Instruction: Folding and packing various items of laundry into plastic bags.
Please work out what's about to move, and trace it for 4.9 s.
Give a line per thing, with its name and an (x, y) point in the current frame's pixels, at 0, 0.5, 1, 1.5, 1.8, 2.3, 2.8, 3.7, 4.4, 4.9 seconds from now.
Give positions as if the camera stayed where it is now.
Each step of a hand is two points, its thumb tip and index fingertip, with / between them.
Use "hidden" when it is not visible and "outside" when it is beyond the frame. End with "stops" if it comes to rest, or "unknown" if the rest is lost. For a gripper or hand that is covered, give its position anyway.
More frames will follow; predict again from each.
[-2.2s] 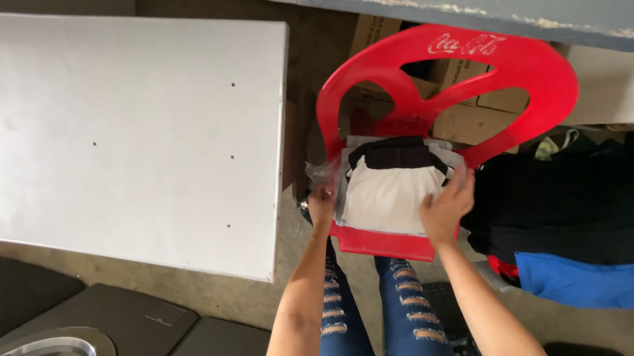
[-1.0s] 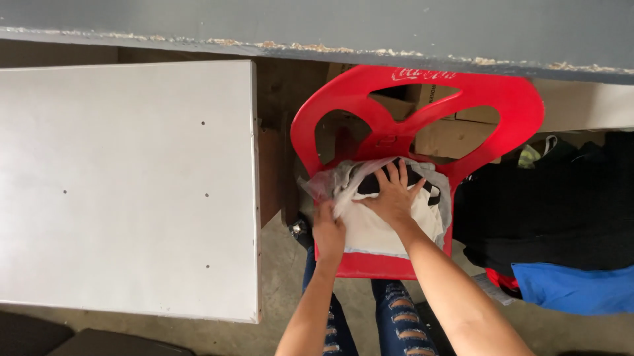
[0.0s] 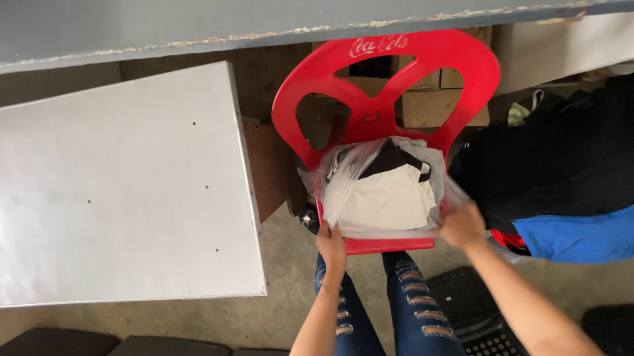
translucent plastic bag: (384, 190) (384, 188) (428, 233) (428, 233) (428, 233) (428, 233) (354, 212) (379, 208) (391, 209) (410, 234)
folded blue-green patterned boxers: hidden hidden outside outside outside (453, 22) (447, 181) (359, 211) (362, 203) (362, 230)
left hand: (334, 225)/(329, 222) (339, 193)/(323, 178) (403, 170)/(396, 146) outside outside (411, 71)/(366, 64) (339, 198)/(309, 193) (322, 201)/(323, 191) (327, 196)/(338, 204) (387, 191)/(340, 155)
right hand: (433, 217)/(443, 190) (439, 167)/(467, 155) (548, 138)/(577, 123) outside outside (539, 18)/(451, 48) (455, 170)/(465, 140) (369, 185)/(371, 183) (359, 231)/(345, 192) (396, 205)/(415, 159)

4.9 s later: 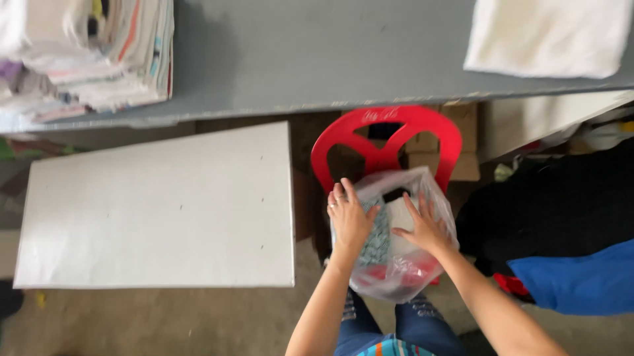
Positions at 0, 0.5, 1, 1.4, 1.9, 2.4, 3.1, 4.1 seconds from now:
translucent plastic bag: (394, 235) (413, 251) (413, 251) (372, 229) (374, 218) (376, 205) (404, 226) (400, 216)
small folded white towel: (547, 35) (511, 48) (415, 173) (313, 215) (383, 256) (381, 251) (417, 220) (392, 222)
left hand: (379, 207)/(346, 180) (476, 70)/(446, 65) (346, 178)/(367, 172) (316, 215)/(307, 204) (382, 262)/(377, 248) (370, 256)/(366, 249) (407, 217)/(393, 217) (335, 238)/(331, 219)
right hand: (391, 228)/(405, 193) (531, 86)/(582, 79) (419, 181)/(432, 162) (375, 166)/(391, 179) (391, 186)/(398, 194) (412, 215)/(423, 214) (484, 239)/(477, 246) (457, 209)/(502, 199)

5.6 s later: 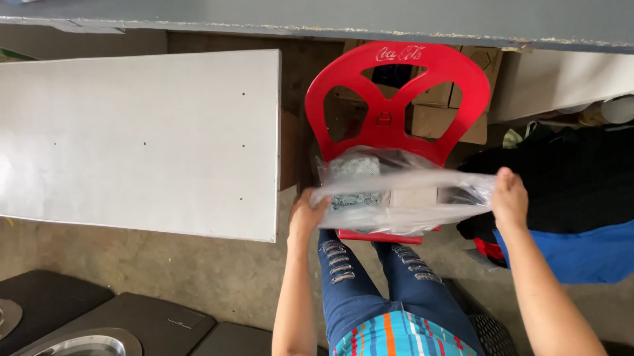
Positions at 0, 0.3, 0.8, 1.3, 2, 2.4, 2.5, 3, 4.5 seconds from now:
translucent plastic bag: (401, 193) (393, 196) (398, 198) (387, 176) (402, 201) (385, 196) (385, 196) (384, 199) hidden
left hand: (327, 199)/(309, 190) (350, 183)/(344, 159) (384, 198)/(390, 198) (350, 142)/(341, 132) (346, 218)/(344, 212) (301, 189)/(308, 193) (306, 181)/(309, 187) (388, 235)/(402, 216) outside
right hand: (504, 171)/(499, 182) (373, 196)/(366, 193) (344, 197)/(346, 175) (350, 194)/(354, 172) (470, 201)/(506, 181) (466, 192)/(470, 207) (477, 190)/(472, 212) (402, 182)/(407, 175) outside

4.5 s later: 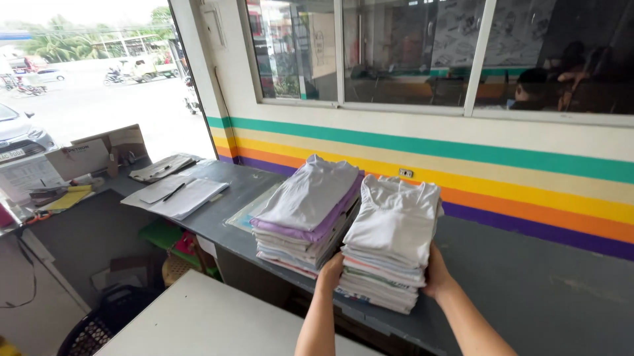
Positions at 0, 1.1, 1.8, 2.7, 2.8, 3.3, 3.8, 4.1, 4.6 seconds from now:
stack of folded light shirts: (388, 242) outside outside stops
folded white tank tops: (394, 218) outside outside outside outside outside outside outside outside
left hand: (347, 249)/(346, 256) outside outside outside outside outside outside outside outside
right hand: (430, 233)/(409, 244) outside outside outside outside outside outside outside outside

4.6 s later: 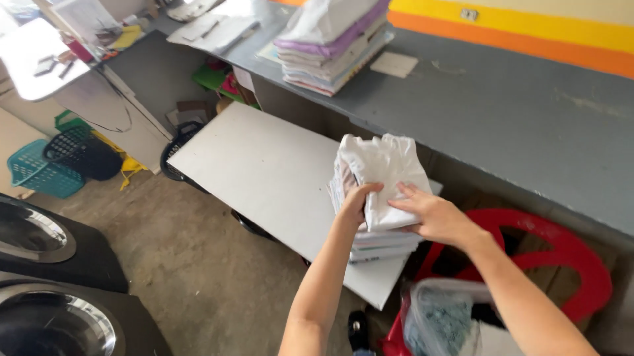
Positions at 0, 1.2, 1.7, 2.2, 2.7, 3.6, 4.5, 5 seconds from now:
translucent plastic bag: (451, 318) (502, 329) (511, 332) (501, 327) (498, 320) (498, 320) (474, 355) (495, 322)
folded white tank tops: (384, 180) (519, 344) outside (496, 341) (505, 338) stops
folded shirts with beige top shirt: (384, 170) (384, 170) (384, 170) (384, 170) (384, 170) (382, 176) (512, 287) (484, 345)
left hand: (378, 185)/(376, 180) (500, 329)/(491, 320) (486, 350)/(477, 332) (490, 352)/(493, 337) (404, 244)/(405, 202) (397, 225)/(402, 199) (442, 303)/(423, 283) (456, 278)/(461, 279)
right hand: (413, 225)/(391, 200) outside outside outside (430, 243)/(430, 232) (441, 198)/(421, 210) (520, 307)/(522, 287) (478, 351)/(483, 337)

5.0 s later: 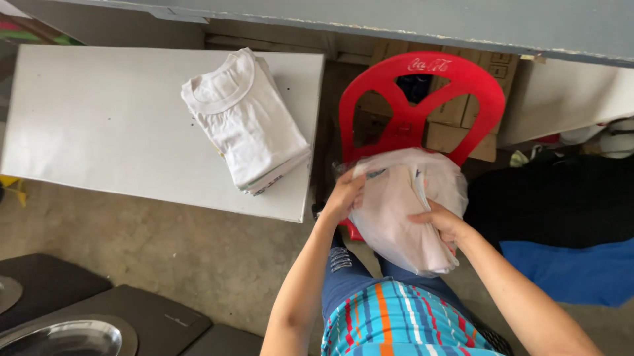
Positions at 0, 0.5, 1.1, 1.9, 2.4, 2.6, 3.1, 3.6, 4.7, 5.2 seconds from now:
translucent plastic bag: (408, 198) (404, 208) (394, 201) (361, 217) (361, 217) (361, 217) (361, 217) (366, 172) (436, 190) (439, 184)
folded shirts with beige top shirt: (408, 218) (377, 216) (374, 199) (353, 216) (353, 216) (353, 216) hidden hidden hidden hidden
folded white crew-neck shirts: (244, 114) (244, 114) (244, 114) (249, 111) (255, 117) (268, 123) (410, 155) (405, 209) (419, 205) (420, 207)
left hand: (364, 173)/(370, 168) (339, 188)/(348, 188) (337, 175)/(339, 175) (278, 158)/(273, 134) (247, 153)/(227, 134) (205, 141)/(227, 138) (336, 160)/(371, 153) (397, 207)/(388, 193) (411, 196)/(400, 183) (413, 172)/(403, 169)
right hand: (407, 221)/(410, 201) (392, 212)/(395, 198) (368, 223)/(363, 187) (312, 107)/(313, 123) (267, 115)/(270, 112) (284, 129)/(281, 112) (440, 174)/(437, 152) (434, 188)/(464, 179) (492, 207)/(497, 208) (491, 206)/(497, 208)

